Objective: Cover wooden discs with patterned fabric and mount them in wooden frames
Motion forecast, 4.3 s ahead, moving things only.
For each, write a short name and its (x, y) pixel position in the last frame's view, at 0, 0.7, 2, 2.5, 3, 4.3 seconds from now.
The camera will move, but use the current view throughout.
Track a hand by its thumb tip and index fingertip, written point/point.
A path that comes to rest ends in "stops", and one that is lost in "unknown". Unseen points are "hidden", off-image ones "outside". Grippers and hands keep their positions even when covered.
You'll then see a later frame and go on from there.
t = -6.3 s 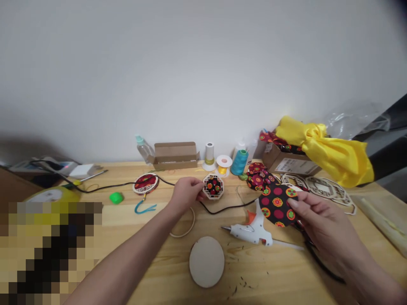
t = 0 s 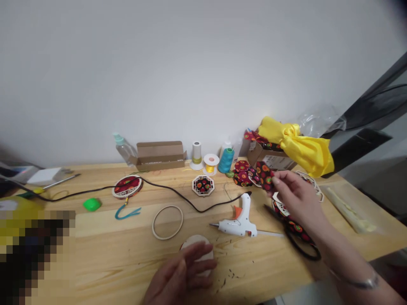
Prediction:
black patterned fabric circle: (265, 178) (199, 262) (275, 180) (276, 180) (281, 178) (204, 252)
left hand: (184, 255)/(204, 242) (183, 249)/(195, 230) unknown
right hand: (271, 181)/(268, 184) (219, 247)/(215, 234) (275, 175)/(276, 174) (280, 188)/(277, 191) (287, 172)/(289, 185) (217, 243)/(222, 249)

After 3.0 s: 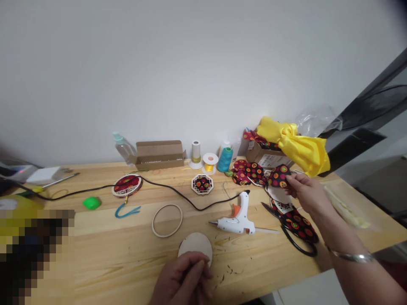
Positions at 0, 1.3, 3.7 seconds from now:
black patterned fabric circle: (279, 177) (203, 249) hidden
left hand: (204, 261)/(209, 264) (185, 247)/(202, 237) unknown
right hand: (285, 171)/(286, 183) (216, 240)/(220, 246) (270, 167)/(267, 171)

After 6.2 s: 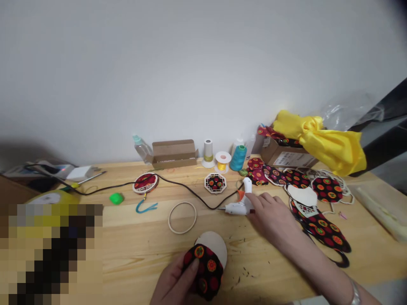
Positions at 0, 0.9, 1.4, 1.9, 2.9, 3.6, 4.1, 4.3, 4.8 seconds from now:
black patterned fabric circle: (203, 270) (203, 271) (203, 268) (205, 259) (208, 273) (206, 260) (206, 267) (207, 265) (208, 263)
black patterned fabric circle: (324, 231) (324, 231) (310, 230) (305, 222) (213, 264) (217, 250) (200, 277) (202, 275) (203, 273)
left hand: (202, 258)/(207, 259) (201, 259)/(208, 255) (200, 255)/(208, 250) (198, 250)/(205, 243) (210, 250)/(216, 237) (196, 240)/(211, 235) (181, 237)/(212, 238) (196, 247)/(211, 240) (209, 254)/(216, 240)
right hand: (252, 206)/(247, 195) (303, 226)/(309, 224) (309, 222)/(302, 216) (307, 209)/(300, 210) (227, 237)/(225, 237) (236, 230)/(238, 233) (216, 249)/(219, 255) (219, 250)/(220, 254) (220, 248)/(225, 254)

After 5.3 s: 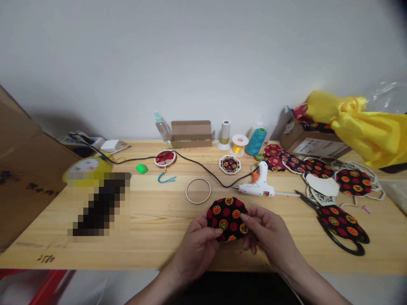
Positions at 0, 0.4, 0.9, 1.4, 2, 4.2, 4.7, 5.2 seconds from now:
black patterned fabric circle: (224, 221) (223, 222) (226, 216) (222, 215) (225, 216) (301, 169) stops
black patterned fabric circle: (229, 219) (232, 215) (236, 210) (237, 208) (227, 212) (298, 171) stops
black patterned fabric circle: (342, 223) (342, 223) (342, 223) (342, 223) (342, 223) hidden (231, 213) (231, 219)
left hand: (226, 232)/(229, 206) (219, 240)/(231, 207) (215, 208)/(226, 194) (216, 208)/(228, 203) (202, 204)/(228, 204) (222, 222)/(230, 216) (224, 217)/(231, 200) (225, 217)/(225, 207)
right hand: (238, 214)/(240, 220) (241, 211)/(242, 216) (246, 207)/(248, 212) (248, 204)/(250, 210) (236, 209)/(237, 214) unknown

